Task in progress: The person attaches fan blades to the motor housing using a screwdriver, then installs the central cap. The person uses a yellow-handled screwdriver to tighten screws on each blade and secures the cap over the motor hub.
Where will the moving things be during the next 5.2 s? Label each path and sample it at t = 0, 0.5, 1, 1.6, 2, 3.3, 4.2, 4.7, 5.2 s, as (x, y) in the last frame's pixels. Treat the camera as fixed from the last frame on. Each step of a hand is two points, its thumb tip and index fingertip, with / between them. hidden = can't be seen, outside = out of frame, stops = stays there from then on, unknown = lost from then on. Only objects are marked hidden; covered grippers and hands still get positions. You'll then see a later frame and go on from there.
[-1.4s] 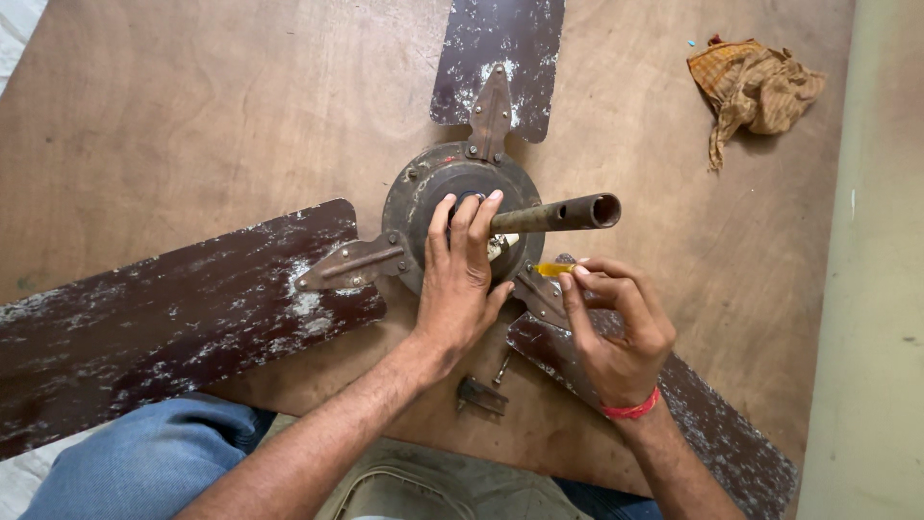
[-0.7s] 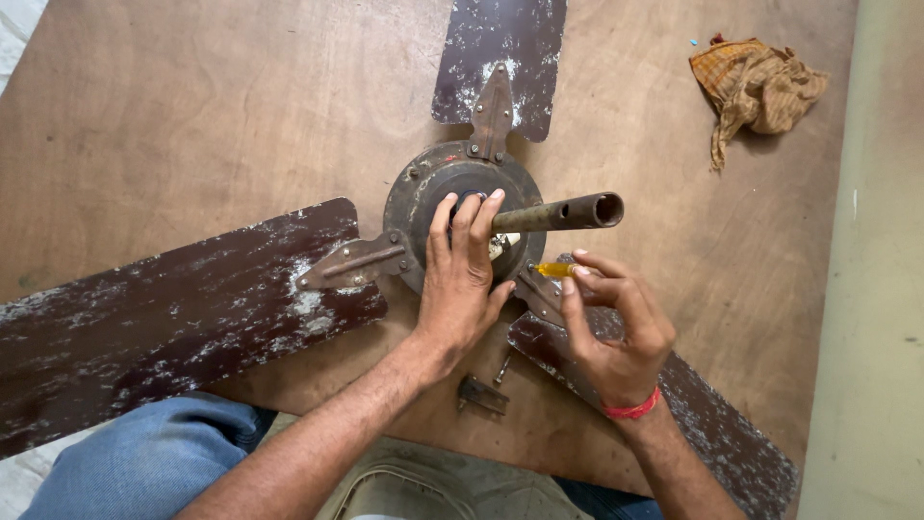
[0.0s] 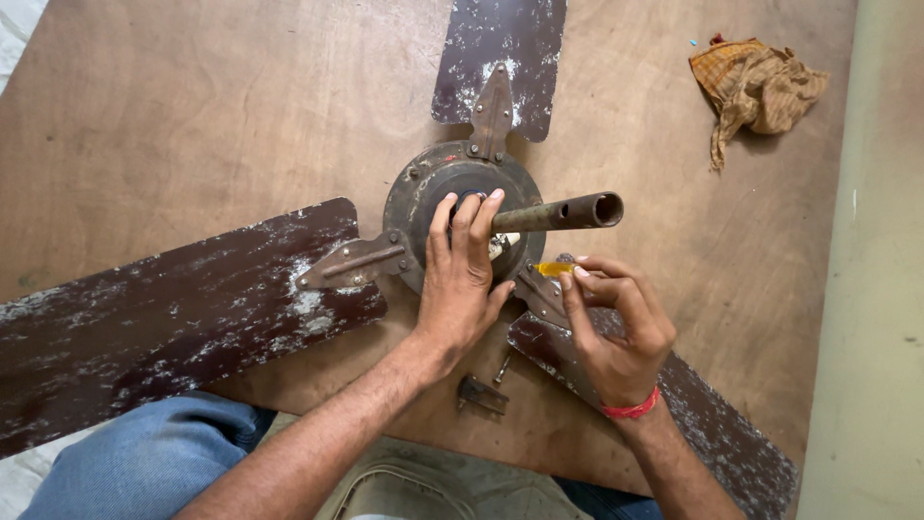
yellow-handled screwdriver: (556, 269) (556, 267) (557, 266) (557, 267) (557, 266) (556, 264) (558, 265) (560, 264) (563, 344)
right hand: (571, 280)/(581, 284) (569, 278)/(581, 277) (571, 279)/(583, 276) (568, 276)/(583, 275) (570, 277)/(582, 276) (570, 276)/(583, 275) (569, 274)/(588, 277) (575, 275)/(594, 278) (588, 317)/(590, 302)

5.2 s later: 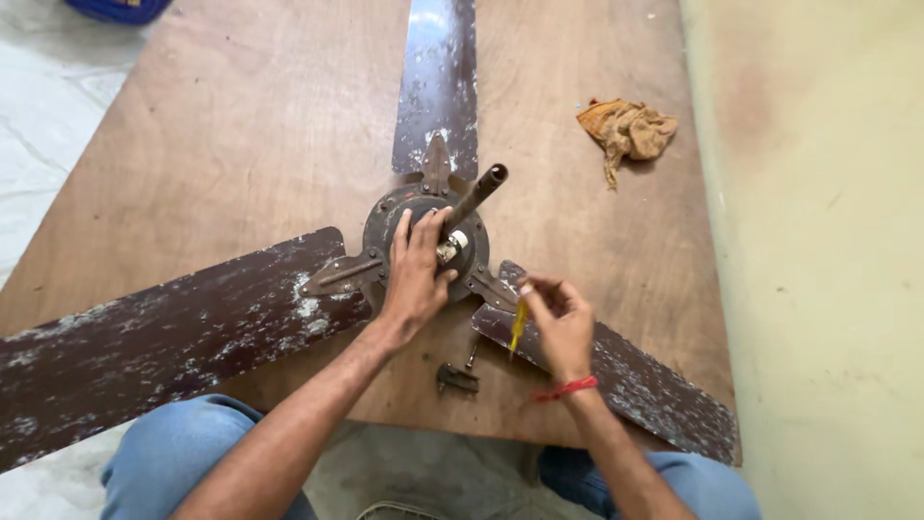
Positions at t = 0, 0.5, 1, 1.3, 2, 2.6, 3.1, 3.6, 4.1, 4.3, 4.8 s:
yellow-handled screwdriver: (518, 324) (490, 359) (499, 360) (504, 360) (515, 360) stops
metal shackle with black rubber roller: (458, 380) (458, 380) (458, 380) (472, 369) (462, 313) (445, 162) (470, 145) (485, 154) (501, 165) (507, 168) (508, 162)
long metal bolt: (472, 355) (472, 355) (490, 338) (501, 327) (530, 298) (520, 220) (507, 190) (506, 192) (504, 190) (505, 194) (497, 197)
left hand: (450, 273)/(445, 207) (450, 290)/(437, 215) (446, 357)/(457, 314) (457, 382)/(461, 358) (471, 329)/(473, 303) (451, 179)/(440, 133) (474, 175)/(469, 115) (487, 176)/(485, 117) (493, 180)/(505, 121) (486, 180)/(513, 119) (490, 179)/(503, 123)
right hand: (526, 286)/(526, 276) (492, 368)/(486, 358) (491, 374)/(473, 353) (491, 368)/(482, 357) (544, 294)/(545, 275) (539, 217)/(546, 191) (510, 200)/(518, 172) (510, 203)/(518, 179) (507, 204)/(516, 180) (508, 206)/(517, 182) (498, 210)/(506, 187)

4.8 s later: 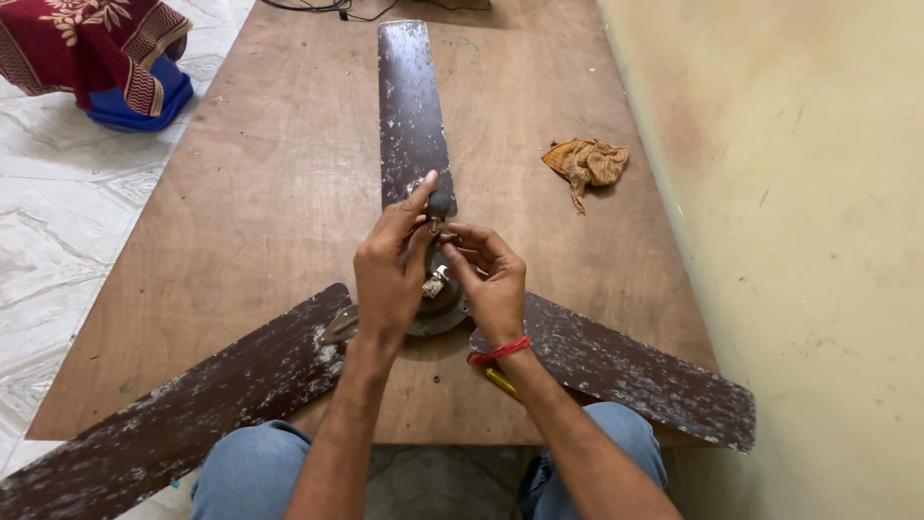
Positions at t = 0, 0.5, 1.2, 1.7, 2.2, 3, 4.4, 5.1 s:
long metal bolt: (448, 237) (446, 238) (449, 242) (441, 256) (438, 247) hidden hidden hidden
left hand: (430, 223)/(429, 177) (426, 227)/(427, 185) (432, 231)/(433, 190) (429, 233)/(431, 201) (421, 236)/(429, 204) (437, 247)/(432, 201) (429, 242)/(419, 202) (431, 242)/(421, 203)
right hand: (447, 247)/(450, 227) (451, 246)/(455, 231) (456, 250)/(461, 244) (433, 264)/(442, 263) (430, 254)/(439, 248) (437, 244)/(455, 213) (429, 341)/(427, 334) (440, 199)/(434, 189)

